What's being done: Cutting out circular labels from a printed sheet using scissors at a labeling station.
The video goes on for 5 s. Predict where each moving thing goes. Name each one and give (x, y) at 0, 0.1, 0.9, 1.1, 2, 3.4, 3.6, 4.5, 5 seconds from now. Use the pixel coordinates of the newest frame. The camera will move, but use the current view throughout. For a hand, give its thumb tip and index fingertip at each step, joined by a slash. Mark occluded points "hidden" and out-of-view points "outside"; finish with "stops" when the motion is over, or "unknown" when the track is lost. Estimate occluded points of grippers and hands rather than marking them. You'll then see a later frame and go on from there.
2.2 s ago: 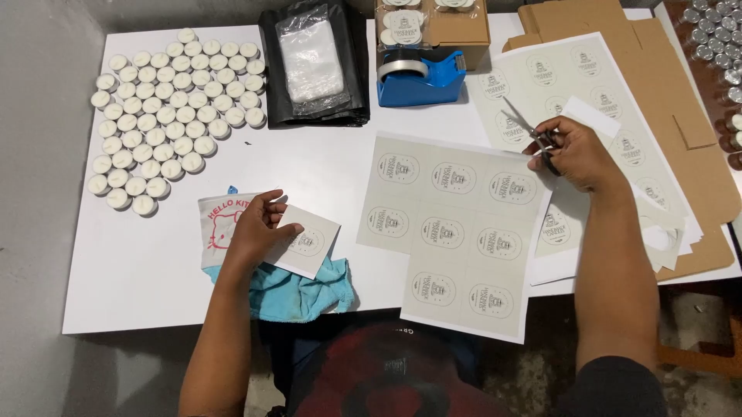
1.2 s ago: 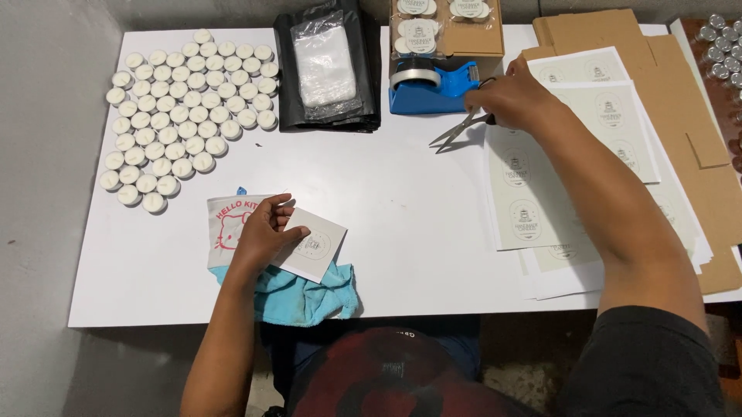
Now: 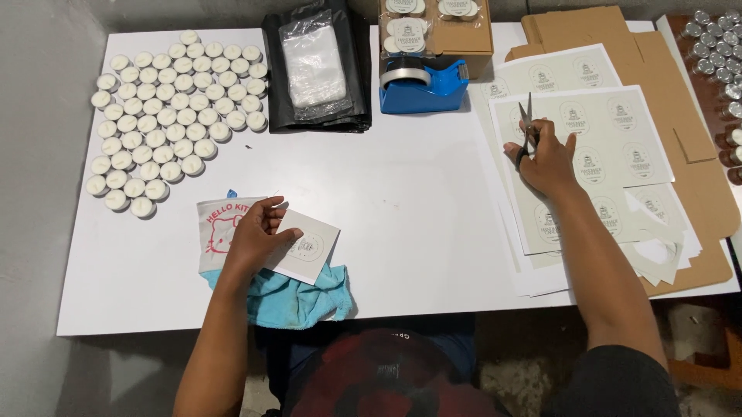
black-handled scissors: (527, 130) (524, 124) (518, 135) (529, 140) (407, 182) (421, 217) stops
small square single-label piece: (304, 247) (304, 246) (304, 245) (305, 245) (357, 217) (370, 167) (373, 160) (395, 163) (396, 165)
left hand: (297, 238)/(281, 204) (297, 237)/(281, 203) (299, 231)/(283, 201) (299, 231)/(284, 201) (347, 190)/(346, 180) (374, 185)/(367, 177) (376, 176)/(372, 172) (397, 179)/(392, 171) (400, 182)/(395, 175)
right hand: (506, 143)/(529, 132) (505, 137)/(527, 126) (513, 163)/(521, 148) (524, 174)/(521, 161) (395, 214)/(399, 193) (412, 238)/(413, 230) (409, 243)/(409, 237) (405, 239)/(405, 229) (407, 240)/(405, 228)

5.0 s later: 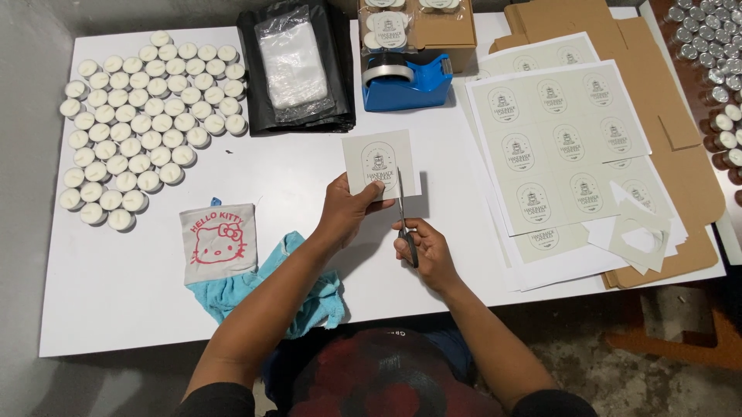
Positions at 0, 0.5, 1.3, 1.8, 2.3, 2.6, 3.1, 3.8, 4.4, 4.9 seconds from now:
left hand: (384, 183)/(380, 175) (385, 184)/(381, 175) (386, 184)/(381, 176) (386, 183)/(382, 175) (386, 183)/(381, 175) (385, 183)/(380, 176) (384, 183)/(380, 176) (392, 193)/(387, 184) (394, 195)/(389, 189) (394, 197)/(389, 191)

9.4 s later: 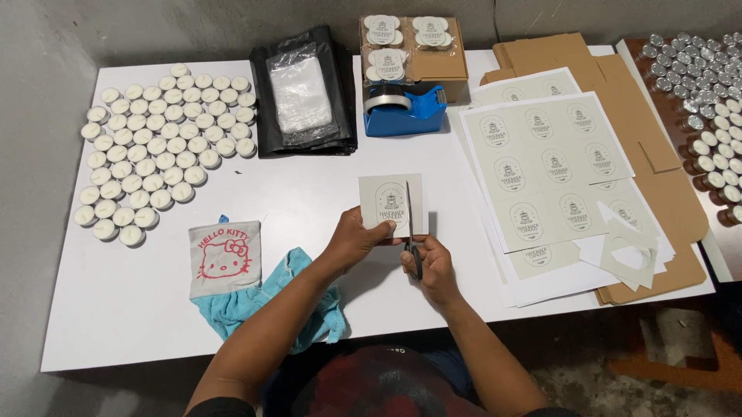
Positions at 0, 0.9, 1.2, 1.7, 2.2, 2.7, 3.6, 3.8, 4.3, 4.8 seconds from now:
right hand: (399, 253)/(402, 241) (404, 248)/(422, 220) (404, 248)/(419, 222) (403, 248)/(418, 225) (398, 247)/(416, 228) (398, 247)/(415, 229) (401, 254)/(422, 239) (403, 251)/(424, 235) stops

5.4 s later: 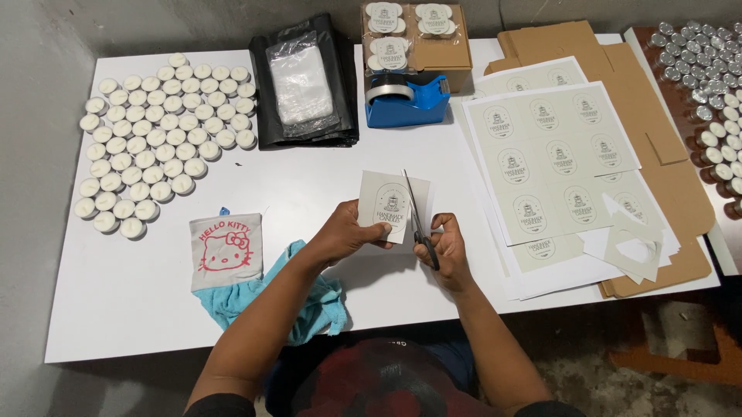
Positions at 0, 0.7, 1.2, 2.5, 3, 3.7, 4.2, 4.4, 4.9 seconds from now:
black-handled scissors: (419, 220) (418, 222) (418, 224) (412, 203) (412, 192) stops
small square single-label piece: (393, 207) (389, 207) (386, 209) (381, 183) stops
left hand: (390, 231)/(394, 216) (387, 233)/(392, 220) (383, 232)/(389, 219) (373, 191)/(373, 198) (375, 186)/(375, 193) (375, 190)/(372, 188) stops
right hand: (414, 246)/(434, 228) (418, 250)/(437, 229) (419, 251)/(436, 231) (406, 223)/(422, 202) (409, 214)/(423, 192) (411, 215)/(418, 191) (410, 217)/(421, 192) stops

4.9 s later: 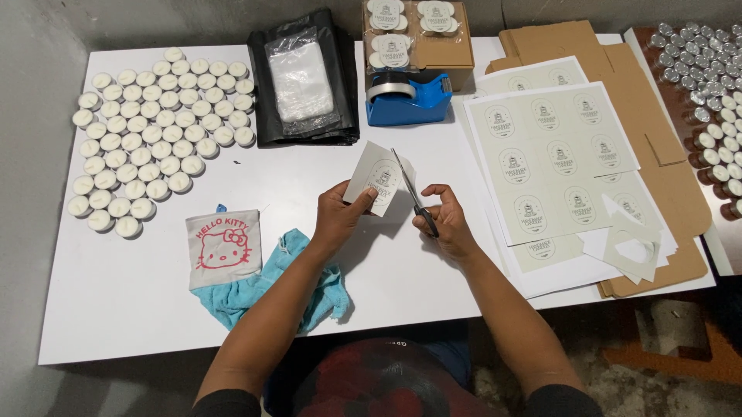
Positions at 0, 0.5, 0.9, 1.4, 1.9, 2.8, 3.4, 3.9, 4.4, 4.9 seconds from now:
black-handled scissors: (415, 195) (417, 197) (416, 199) (419, 223) (420, 217) (416, 212) stops
small square single-label piece: (379, 178) (378, 180) (378, 179) (367, 176) (369, 182) (383, 196) (382, 198) (379, 198) stops
left hand: (375, 189)/(372, 186) (373, 191)/(369, 184) (375, 191)/(369, 181) (359, 187)/(351, 176) (365, 190)/(354, 177) (378, 206)/(368, 190) (380, 208)/(369, 184) (378, 209)/(368, 183) stops
right hand: (411, 219)/(425, 195) (417, 221)/(427, 195) (416, 222)/(425, 197) (431, 245)/(415, 210) (439, 239)/(413, 206) (419, 235)/(405, 211) (419, 234)/(407, 213) stops

